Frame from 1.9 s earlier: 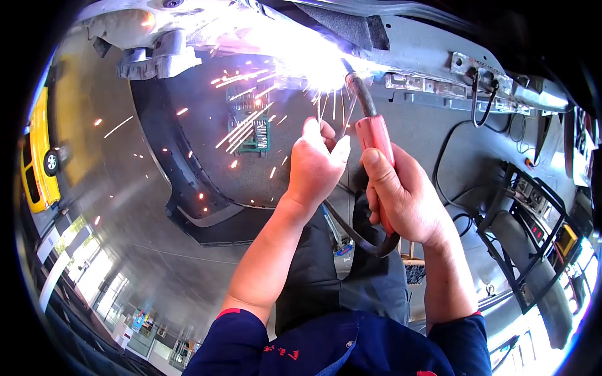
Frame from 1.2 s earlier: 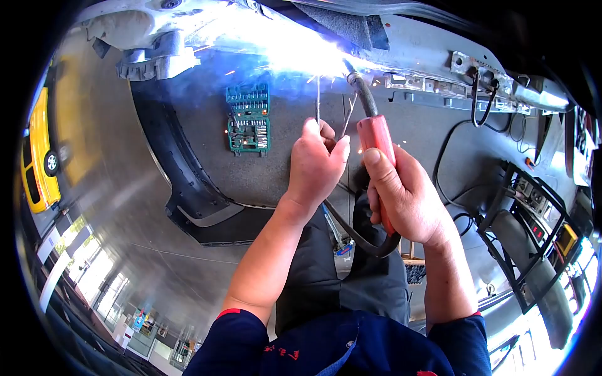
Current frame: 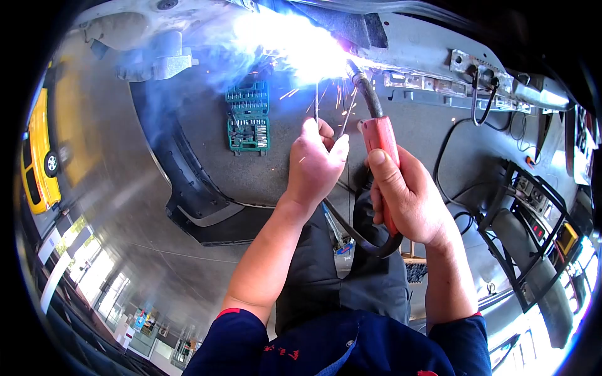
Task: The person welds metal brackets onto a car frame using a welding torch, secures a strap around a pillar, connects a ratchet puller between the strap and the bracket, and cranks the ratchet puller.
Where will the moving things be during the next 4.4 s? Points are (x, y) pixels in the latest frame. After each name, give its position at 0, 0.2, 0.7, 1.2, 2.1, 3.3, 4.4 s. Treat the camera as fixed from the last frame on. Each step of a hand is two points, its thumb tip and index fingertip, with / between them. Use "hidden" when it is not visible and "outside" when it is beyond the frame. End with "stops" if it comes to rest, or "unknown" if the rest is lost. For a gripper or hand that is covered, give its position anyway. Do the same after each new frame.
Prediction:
red-handled welding torch: (378, 135) (379, 136) (382, 137) (383, 137) (396, 149) (368, 134) (369, 132)
left hand: (341, 139)/(328, 138) (342, 139)/(329, 136) (335, 150)/(300, 129) (292, 208)/(286, 197) (310, 220)/(306, 212) (312, 227)/(308, 218) (313, 226)/(310, 217)
right hand: (374, 150)/(374, 177) (377, 150)/(374, 177) (379, 151)/(375, 177) (381, 153)/(379, 180) (393, 161)/(384, 177) (362, 151)/(367, 178) (363, 146)/(367, 174)

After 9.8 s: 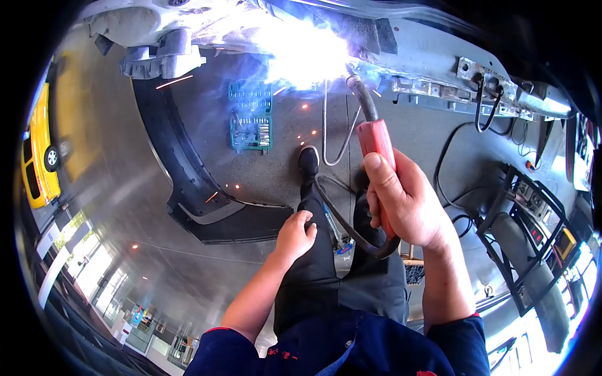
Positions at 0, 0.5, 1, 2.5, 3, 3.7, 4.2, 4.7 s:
red-handled welding torch: (374, 138) (375, 139) (377, 137) (426, 239) (434, 219) (464, 162) (450, 148) (453, 150)
left hand: (313, 225)/(310, 217) (313, 225)/(309, 217) (314, 225)/(310, 217) (311, 167)/(322, 183) (303, 171)/(325, 172) (373, 225)/(376, 226) (388, 229)/(391, 230) (387, 236)/(390, 238)
right hand: (370, 155)/(370, 180) (371, 155)/(369, 180) (373, 153)/(369, 177) (411, 239)/(412, 236) (421, 224)/(424, 225) (450, 163)/(451, 164) (439, 141)/(442, 144) (450, 168)/(451, 168)

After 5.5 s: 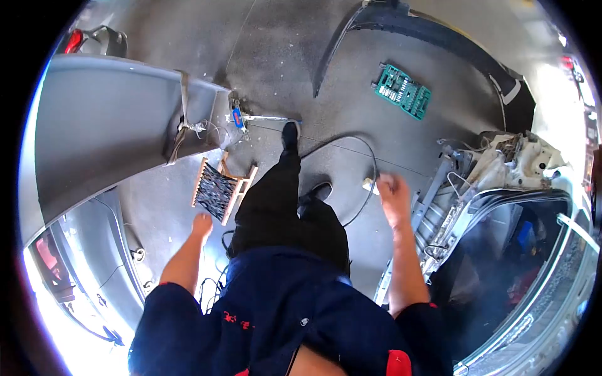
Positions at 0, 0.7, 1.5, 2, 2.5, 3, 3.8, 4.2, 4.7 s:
gray-brown webbing strap: (182, 122) (182, 122) (182, 122) (182, 122) (196, 128) (196, 146) (181, 89) (174, 84) (165, 86)
left hand: (210, 221)/(209, 222) (203, 166)/(207, 170) (174, 185)/(178, 184) (173, 171)/(173, 170) (173, 167)/(176, 166) (170, 171)/(171, 169) (181, 139)/(184, 141) (186, 126)/(190, 130) (190, 113)/(194, 120)
right hand: (378, 190)/(379, 190) (144, 154)/(141, 145) (219, 79)/(222, 82) (179, 108)/(184, 109) (183, 106)/(185, 110) (186, 94)/(190, 99) (166, 77)/(175, 85) (162, 74)/(165, 79) (147, 82)/(160, 75)

